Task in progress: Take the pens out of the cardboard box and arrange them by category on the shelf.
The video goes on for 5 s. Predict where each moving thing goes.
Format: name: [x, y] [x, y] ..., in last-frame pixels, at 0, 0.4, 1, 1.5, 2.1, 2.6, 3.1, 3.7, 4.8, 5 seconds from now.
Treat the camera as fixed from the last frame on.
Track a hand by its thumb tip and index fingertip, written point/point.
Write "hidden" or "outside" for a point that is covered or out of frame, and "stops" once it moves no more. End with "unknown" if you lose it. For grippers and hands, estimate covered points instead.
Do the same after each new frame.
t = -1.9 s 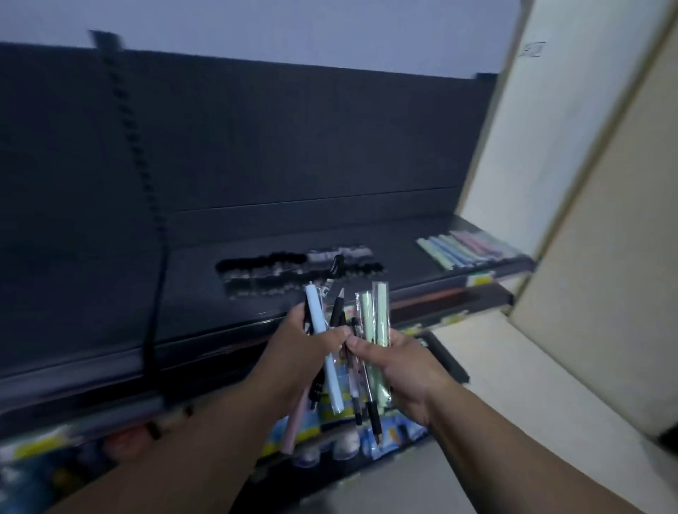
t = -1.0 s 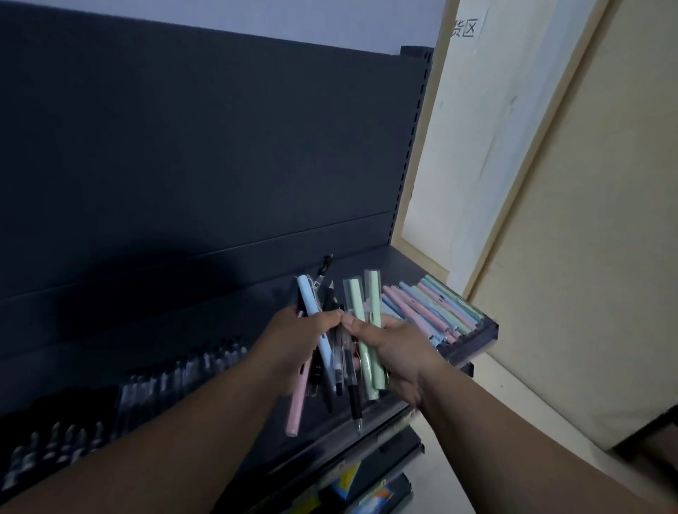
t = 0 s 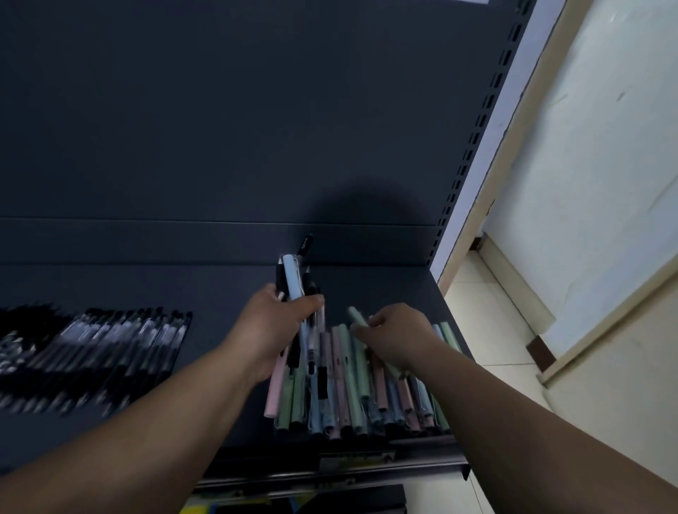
pair of green pens: [373, 339] [371, 357] [363, 363] stops
blue and pink pen pair: [292, 326] [292, 325] [288, 338] [309, 368] [262, 356] [20, 331] outside outside outside outside
black pen: [304, 252] [309, 250] [310, 260] [338, 281] [364, 267] [159, 312] outside hidden hidden hidden
clear gel pens: [320, 350] [305, 352] [299, 369] [318, 428] [252, 416] outside outside outside outside outside
pair of black pens: [282, 291] [284, 289] [285, 299] [318, 309] [259, 304] outside outside outside outside outside
left hand: [326, 287]/[292, 283] [325, 291]/[301, 285] [335, 302]/[298, 290] [358, 337]/[352, 319] [302, 318]/[280, 305] [48, 283]/[35, 291] outside outside outside outside
right hand: [354, 322]/[370, 335] [362, 337]/[383, 326] [340, 310]/[349, 290] [329, 292]/[327, 289] [353, 260]/[351, 259] [150, 297]/[153, 301] outside outside outside outside

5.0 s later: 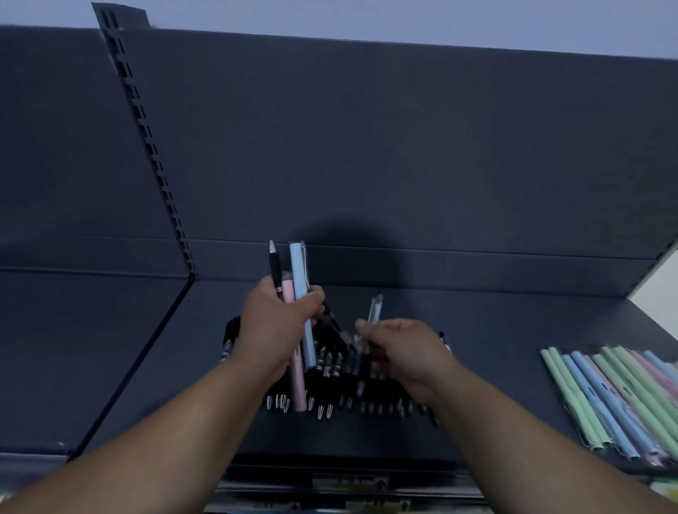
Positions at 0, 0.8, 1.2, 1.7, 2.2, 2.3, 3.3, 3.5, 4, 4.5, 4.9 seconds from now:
blue and pink pen pair: [299, 321] [380, 359] [383, 355] [357, 353] [342, 346] [336, 349] [321, 308] [351, 274] [306, 308] [279, 317] [306, 302]
clear gel pens: [370, 334] [486, 357] [484, 373] [461, 375] [461, 375] [461, 375] hidden hidden hidden hidden hidden
pair of black pens: [278, 282] [368, 313] [371, 313] [340, 314] [314, 317] [305, 318] [256, 340] [259, 340] [237, 270] [240, 282] [251, 292]
left hand: [322, 290]/[308, 284] [405, 326]/[389, 321] [406, 325]/[390, 321] [378, 323]/[360, 321] [339, 307]/[342, 311] [330, 307]/[332, 313] [288, 299]/[286, 314] [274, 303]/[290, 301] [240, 245]/[258, 253] [244, 259]/[261, 257] [238, 274]/[233, 262]
right hand: [353, 324]/[354, 333] [463, 352]/[468, 353] [451, 367]/[449, 355] [406, 352]/[420, 357] [339, 347]/[334, 371] [332, 353]/[330, 374] [346, 306]/[346, 299] [376, 277]/[379, 269] [263, 310]/[271, 296] [268, 308]/[259, 301] [294, 304]/[289, 295]

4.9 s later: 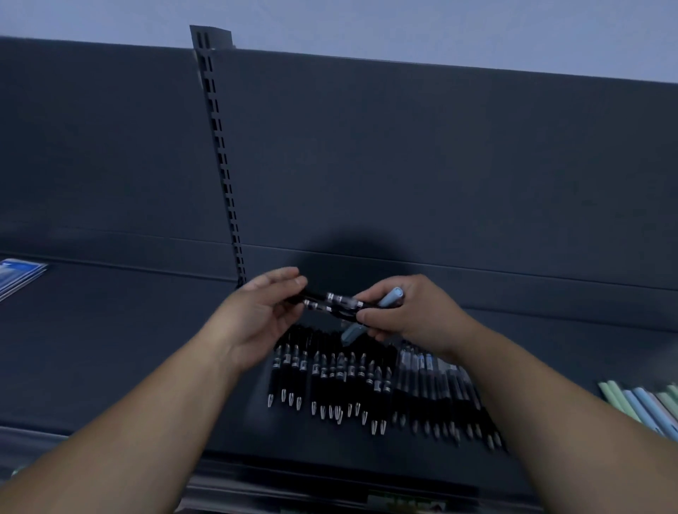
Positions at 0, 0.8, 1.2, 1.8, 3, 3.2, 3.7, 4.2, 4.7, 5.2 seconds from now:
blue and pink pen pair: [372, 316] [355, 294] [325, 307] [321, 324] [344, 327] [396, 328] outside outside outside outside
pair of black pens: [323, 303] [289, 338] [253, 353] [262, 361] [256, 355] [256, 355] hidden hidden hidden hidden
left hand: [305, 284]/[301, 271] [303, 334]/[308, 336] [251, 343]/[258, 346] [281, 382]/[259, 345] [343, 360]/[352, 353] [390, 359]/[402, 360] outside/[645, 433] [677, 425]/[631, 395] outside outside
right hand: [359, 317]/[355, 308] [325, 304]/[328, 300] [322, 304]/[310, 303] [337, 294]/[329, 301] [363, 286]/[357, 286] [398, 322]/[390, 325] [632, 354]/[645, 376] [671, 404]/outside outside outside

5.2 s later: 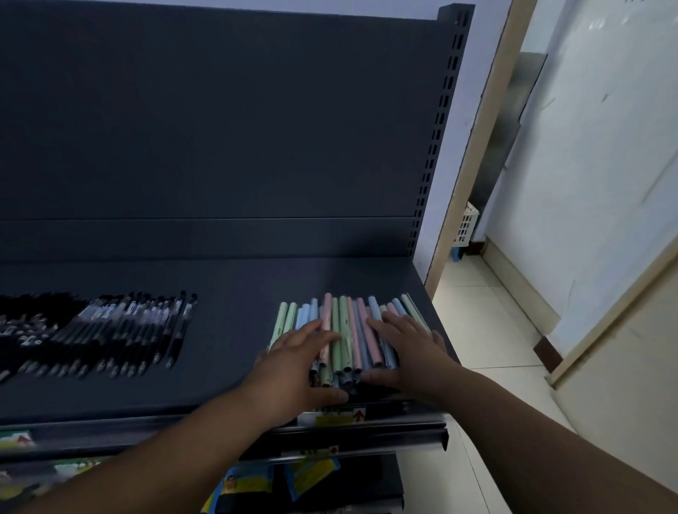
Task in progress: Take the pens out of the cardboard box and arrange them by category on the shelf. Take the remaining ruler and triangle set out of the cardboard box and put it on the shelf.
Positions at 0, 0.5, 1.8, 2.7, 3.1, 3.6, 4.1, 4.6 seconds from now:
left hand: [347, 393]/[341, 327] [229, 375]/[223, 340] unknown
right hand: [358, 374]/[367, 311] [273, 347]/[286, 321] outside outside outside outside outside outside

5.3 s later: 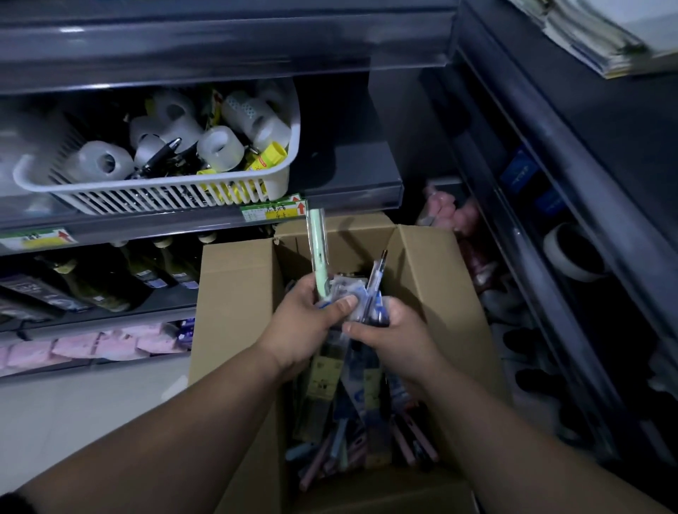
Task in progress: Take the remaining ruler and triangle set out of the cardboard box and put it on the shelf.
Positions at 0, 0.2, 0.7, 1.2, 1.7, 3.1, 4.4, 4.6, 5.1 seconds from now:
single green pen: [318, 254] [333, 283] hidden hidden hidden hidden hidden hidden hidden
single clear pen: [373, 288] [388, 291] [401, 283] [388, 293] hidden hidden hidden hidden hidden
ruler in yellow-labelled sleeve: [373, 382] [378, 381] [379, 367] [371, 368] [348, 333] [348, 385] outside hidden hidden
bunch of sleeved rulers: [323, 373] [330, 374] [327, 347] [316, 342] [303, 293] [323, 369] outside outside hidden
blue triangle set packs: [355, 339] [359, 347] [356, 332] [346, 321] [338, 263] [348, 313] outside hidden hidden
left hand: [352, 300]/[347, 286] [359, 313]/[351, 303] [348, 315]/[345, 309] [339, 309]/[329, 295] [332, 256]/[323, 241] [342, 319]/[352, 308] outside unknown
right hand: [339, 325]/[347, 305] [354, 325]/[358, 310] [367, 310]/[361, 283] [372, 307]/[364, 281] [345, 279]/[354, 261] [366, 315]/[359, 323] outside outside unknown

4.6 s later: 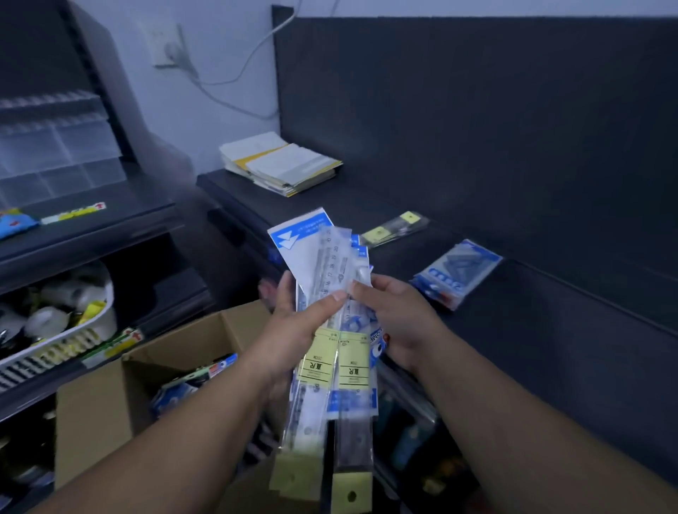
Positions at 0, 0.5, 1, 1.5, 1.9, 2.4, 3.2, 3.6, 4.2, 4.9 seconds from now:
ruler in yellow-labelled sleeve: [354, 362] [561, 369] [456, 294] [391, 214] [386, 238] [383, 229] [404, 214] stops
bunch of sleeved rulers: [317, 360] [472, 371] [416, 317] [331, 255] [313, 267] [321, 259] [330, 249] [398, 268] [458, 274] [378, 230]
blue triangle set packs: [333, 307] [492, 336] [444, 294] [354, 235] [333, 246] [340, 236] [354, 224] [438, 247] [506, 261] [493, 258]
left hand: [347, 297]/[315, 268] [501, 313]/[484, 326] [431, 270]/[428, 278] [343, 220]/[337, 216] [324, 237]/[317, 230] [334, 224]/[323, 216] [343, 216]/[339, 207] [417, 211]/[424, 216] [493, 285]/[461, 260] [376, 253]/[371, 233]
right hand: [346, 285]/[338, 285] [494, 286]/[494, 296] [439, 272]/[441, 264] [403, 215]/[401, 218] [388, 246]/[406, 241] [385, 238]/[420, 224] [389, 207]/[390, 220] [430, 233]/[416, 241] [477, 252]/[469, 258] [483, 242]/[478, 243]

